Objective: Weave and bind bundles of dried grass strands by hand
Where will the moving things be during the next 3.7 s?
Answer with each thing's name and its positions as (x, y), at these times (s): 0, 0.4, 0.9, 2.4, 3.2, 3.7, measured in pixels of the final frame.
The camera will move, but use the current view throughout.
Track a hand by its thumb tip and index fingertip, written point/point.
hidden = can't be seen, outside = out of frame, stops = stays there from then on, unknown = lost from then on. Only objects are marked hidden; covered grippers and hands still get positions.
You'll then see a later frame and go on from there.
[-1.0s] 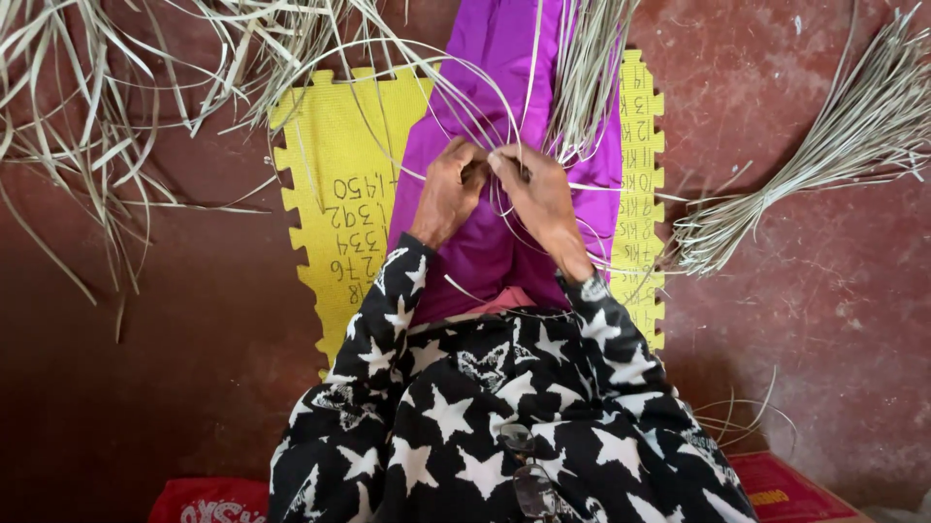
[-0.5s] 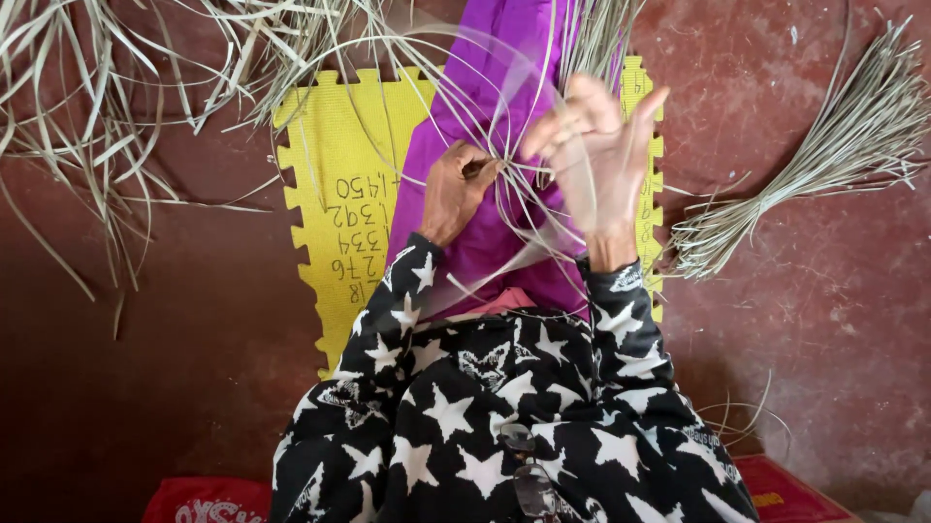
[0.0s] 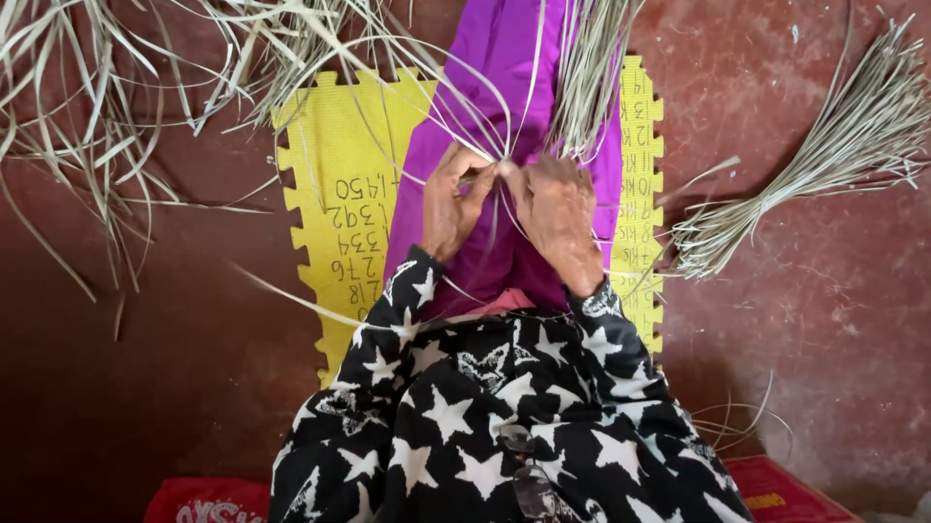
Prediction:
left hand: (499, 168)/(495, 171) (500, 164)/(494, 166) (507, 167)/(497, 172) (531, 170)/(529, 158) (375, 132)/(307, 105) (494, 168)/(491, 162)
right hand: (503, 173)/(527, 194) (495, 205)/(488, 203) (493, 227)/(509, 220) (536, 183)/(532, 178) (502, 174)/(496, 170) (506, 164)/(503, 159)

